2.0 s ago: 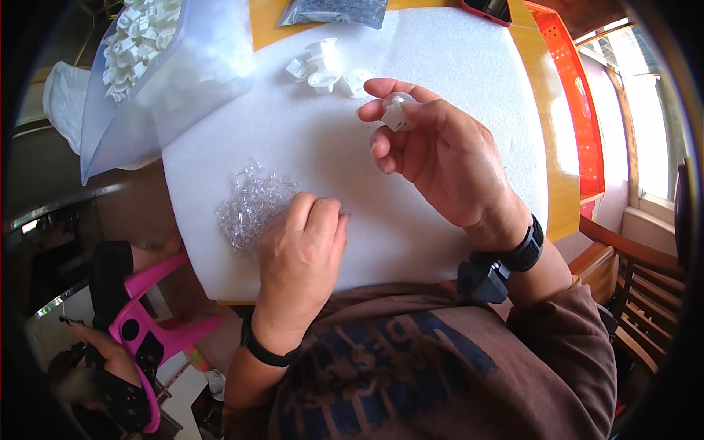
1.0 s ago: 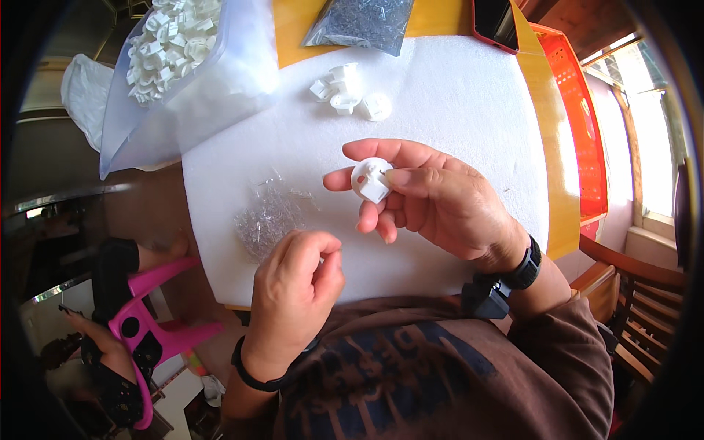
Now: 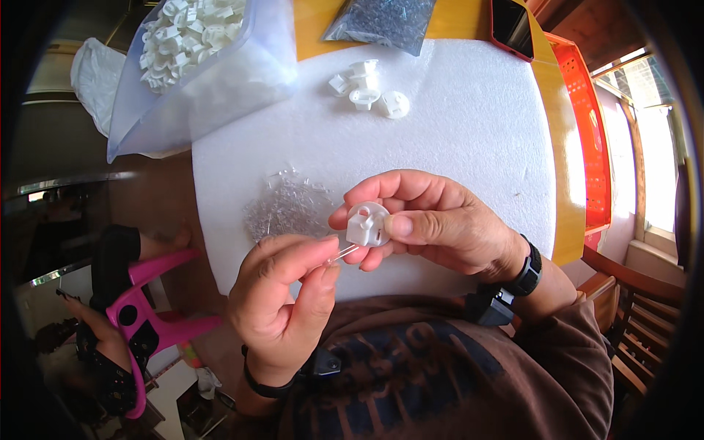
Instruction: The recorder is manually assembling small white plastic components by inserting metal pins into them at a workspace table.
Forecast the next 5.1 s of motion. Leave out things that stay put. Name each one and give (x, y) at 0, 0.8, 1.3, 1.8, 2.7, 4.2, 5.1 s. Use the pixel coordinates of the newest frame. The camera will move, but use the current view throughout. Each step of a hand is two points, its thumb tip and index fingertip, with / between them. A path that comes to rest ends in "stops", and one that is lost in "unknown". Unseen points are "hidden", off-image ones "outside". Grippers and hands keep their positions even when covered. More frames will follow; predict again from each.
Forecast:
white plastic component: (367, 223) (367, 238) (367, 241) (363, 234) (359, 234) hidden hidden
white plastic component: (395, 104) (395, 104) (395, 104) (395, 104) (395, 104) (395, 104) (405, 116)
two-legged metal pin: (342, 254) (360, 259) (363, 259) (360, 256) (345, 254) hidden hidden
left hand: (324, 266)/(325, 241) (343, 273)/(344, 254) (351, 269)/(352, 252) (346, 268)/(349, 248) (336, 268)/(327, 248) (276, 285)/(271, 274) (326, 239)/(318, 244)
right hand: (389, 217)/(348, 194) (391, 245)/(355, 210) (394, 249)/(358, 214) (392, 253)/(361, 213) (383, 261)/(357, 224) (619, 115)/(600, 86) (405, 122)/(398, 100)

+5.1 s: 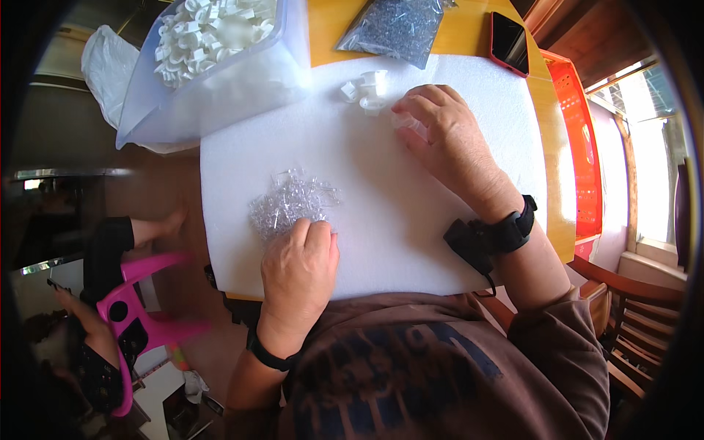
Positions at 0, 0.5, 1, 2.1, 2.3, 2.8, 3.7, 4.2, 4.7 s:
white plastic component: (409, 123) (408, 138) (406, 154) (359, 241) (359, 246) (361, 249) (352, 231) (348, 242) (352, 245)
two-legged metal pin: hidden hidden (352, 250) (347, 264) (355, 267) (360, 266) (351, 248) (348, 260) (348, 264)
left hand: (329, 238)/(322, 241) (347, 244)/(346, 241) (338, 262)/(337, 250) (326, 274)/(327, 259) (333, 277)/(340, 260) (331, 279)/(344, 266) (330, 266)/(341, 248) (340, 266)/(340, 250) (340, 265)/(338, 256)
right hand: (409, 129)/(403, 109) (405, 154)/(403, 140) (409, 165)/(398, 147) (379, 243)/(334, 218) (380, 238)/(332, 224) (380, 237)/(332, 228) (374, 250)/(336, 217) (370, 255)/(331, 223) (373, 271)/(339, 235)

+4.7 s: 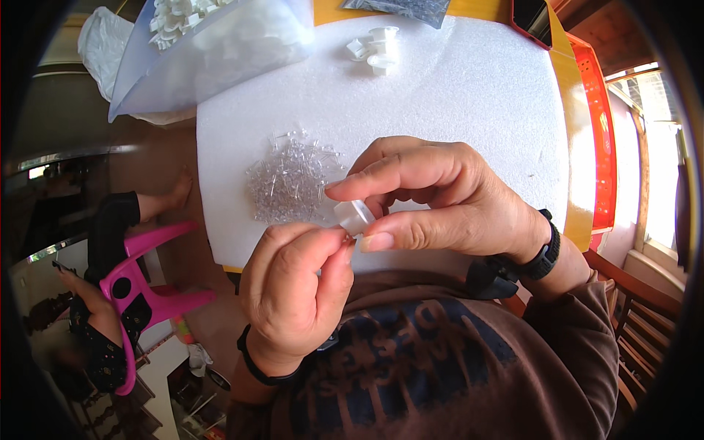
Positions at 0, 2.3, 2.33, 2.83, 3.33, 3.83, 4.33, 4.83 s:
white plastic component: (381, 64) (401, 74) (401, 77) (354, 181) (370, 162) (371, 159) (369, 165) (359, 197)
two-legged metal pin: hidden hidden hidden hidden hidden hidden (320, 225) (339, 224)
left hand: (340, 239)/(338, 228) (313, 230)/(315, 221) (315, 230)/(319, 219) (329, 228)/(331, 227) (327, 226)/(328, 225) (322, 219)/(324, 223) (313, 226)/(312, 203) (333, 246)/(313, 221)
right hand: (377, 248)/(339, 204) (411, 86)/(418, 84) (413, 87)/(418, 86) (381, 168)/(349, 146) (386, 153)/(350, 138) (384, 153)/(354, 135) (389, 165)/(350, 139) (384, 198)/(334, 172)

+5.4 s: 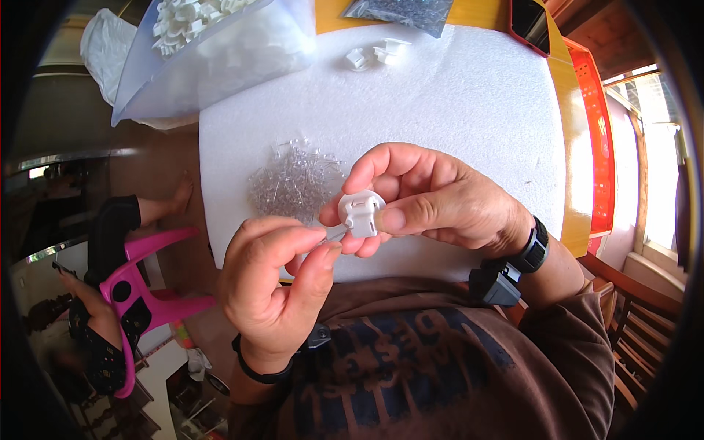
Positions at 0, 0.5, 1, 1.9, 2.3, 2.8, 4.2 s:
two-legged metal pin: (336, 234) (344, 230) (344, 228) (348, 241) (348, 243) (342, 237) (339, 241)
left hand: (329, 239)/(318, 229) (332, 233)/(320, 227) (330, 233)/(318, 227) (342, 250)/(328, 240) (341, 249)/(330, 241) (336, 246)/(325, 238) (332, 246)/(320, 234)
right hand: (380, 211)/(340, 182) (379, 212)/(338, 188) (373, 220)/(328, 189) (377, 238)/(352, 195) unknown

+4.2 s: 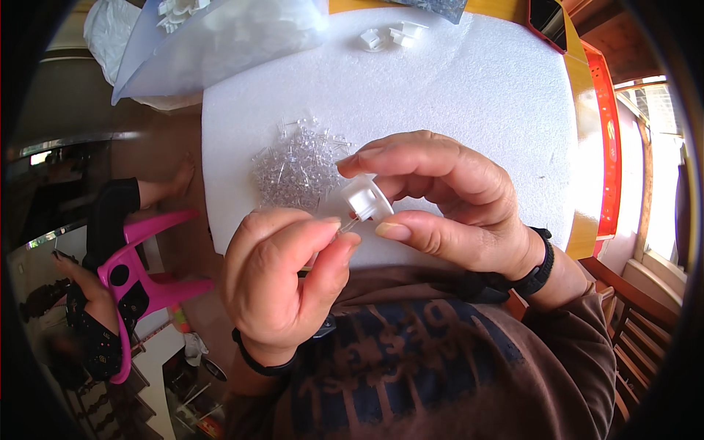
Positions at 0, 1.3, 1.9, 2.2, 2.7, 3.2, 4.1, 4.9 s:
white plastic component: (365, 199) (363, 223) (371, 229) (446, 118) hidden hidden hidden hidden
white plastic component: (400, 36) (400, 36) (400, 36) (400, 36) (400, 36) (400, 36) (400, 36) (425, 68)
two-legged metal pin: (349, 225) (353, 237) (396, 169) (422, 126) hidden hidden hidden hidden
left hand: (340, 232)/(329, 217) (340, 237)/(343, 223) (332, 241)/(335, 222) (301, 224)/(295, 196) (263, 209)/(256, 194) (349, 226)/(339, 177) (343, 248)/(354, 231) (365, 187)/(376, 170)
right hand: (397, 223)/(374, 172) (389, 267)/(361, 225) (375, 263)/(352, 224) (475, 148)/(448, 71) (632, 116)/(612, 89) (413, 79)/(415, 39) (420, 70)/(418, 30) (415, 72)/(414, 62)

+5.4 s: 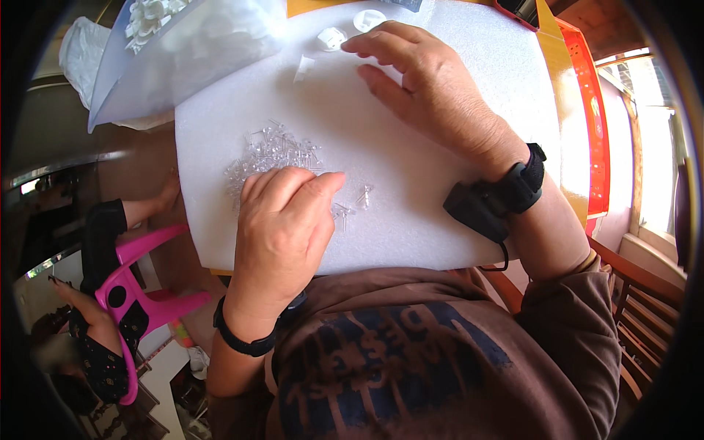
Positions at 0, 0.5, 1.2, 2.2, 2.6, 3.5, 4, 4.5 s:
white plastic component: (309, 69) (317, 87) (352, 84) (323, 210) (314, 236) stops
two-legged metal pin: hidden (309, 223) (306, 240) (285, 274) (297, 261) (302, 258) (307, 256) (308, 254)
left hand: (319, 199)/(335, 178) (307, 235)/(301, 215) (301, 252)/(297, 232) (274, 281)/(257, 268) (289, 270)/(269, 259) (293, 257)/(276, 249) (299, 261)/(281, 254) (301, 257)/(287, 249)
right hand: (367, 73)/(354, 51) (346, 104)/(324, 82) (357, 98)/(357, 73) (358, 223)/(298, 166) (345, 233)/(292, 206) (344, 243)/(296, 207) (345, 242)/(297, 211) (339, 232)/(296, 206)

